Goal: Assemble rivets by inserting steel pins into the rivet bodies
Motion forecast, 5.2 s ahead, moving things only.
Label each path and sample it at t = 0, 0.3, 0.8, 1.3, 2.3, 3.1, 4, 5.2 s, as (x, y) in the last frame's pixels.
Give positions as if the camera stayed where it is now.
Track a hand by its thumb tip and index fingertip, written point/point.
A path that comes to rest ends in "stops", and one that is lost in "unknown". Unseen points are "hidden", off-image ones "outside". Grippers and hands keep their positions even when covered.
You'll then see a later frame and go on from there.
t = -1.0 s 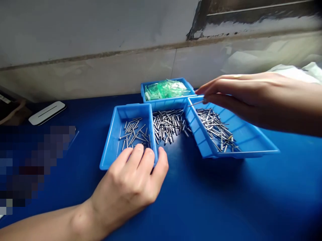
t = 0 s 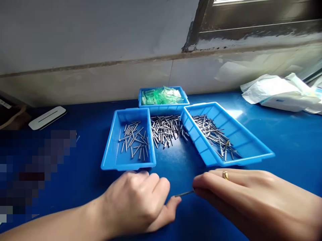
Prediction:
steel pin with rivet body: (185, 193) (177, 184) (179, 185) (181, 187) (180, 182) (178, 186) (185, 180) hidden
left hand: (172, 188)/(158, 203) (171, 184)/(160, 193) (177, 190)/(185, 188) (179, 189)/(172, 197) (174, 184)/(169, 191) (182, 183)/(168, 192) (179, 181)/(166, 192) (178, 190)/(174, 196)
right hand: (211, 181)/(202, 208) (195, 176)/(188, 200) (195, 176)/(193, 204) (184, 186)/(189, 205) (196, 182)/(194, 204) (182, 198)/(187, 185) (196, 173)/(194, 194) (189, 191)/(202, 216)

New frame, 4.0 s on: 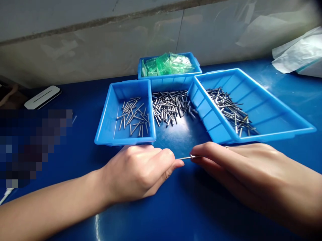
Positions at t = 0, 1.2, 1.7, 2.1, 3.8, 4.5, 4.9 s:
steel pin with rivet body: (188, 158) hidden (187, 171) (185, 164) (186, 160) (182, 186) (185, 163)
left hand: (181, 158)/(166, 170) (180, 168)/(175, 174) (185, 173)/(180, 177) (176, 160)/(169, 173) (176, 159)/(167, 170) (179, 164)/(177, 173) (182, 165)/(177, 164)
right hand: (203, 151)/(197, 172) (193, 170)/(204, 194) (189, 181)/(200, 182) (204, 166)/(204, 186) (205, 165)/(200, 185) (198, 168)/(202, 185) (210, 157)/(203, 182)

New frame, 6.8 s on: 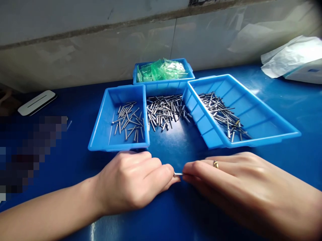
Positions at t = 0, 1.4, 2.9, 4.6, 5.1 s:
left hand: (172, 168)/(158, 183) (176, 179)/(181, 177) (173, 171)/(164, 182) (174, 175)/(176, 181) (164, 167)/(157, 183)
right hand: (198, 166)/(198, 194) (198, 163)/(189, 190) (202, 166)/(206, 194) (190, 225)/(200, 213) (195, 163)/(200, 193)

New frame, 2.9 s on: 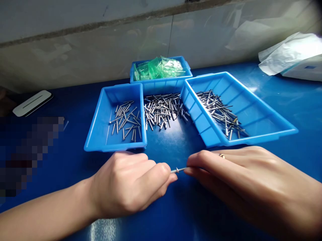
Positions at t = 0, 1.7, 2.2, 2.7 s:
left hand: (170, 170)/(161, 181) (171, 174)/(174, 180) (161, 166)/(155, 182) (169, 170)/(157, 180)
right hand: (199, 164)/(203, 192) (188, 223)/(198, 211) (192, 162)/(198, 191) (195, 162)/(201, 188)

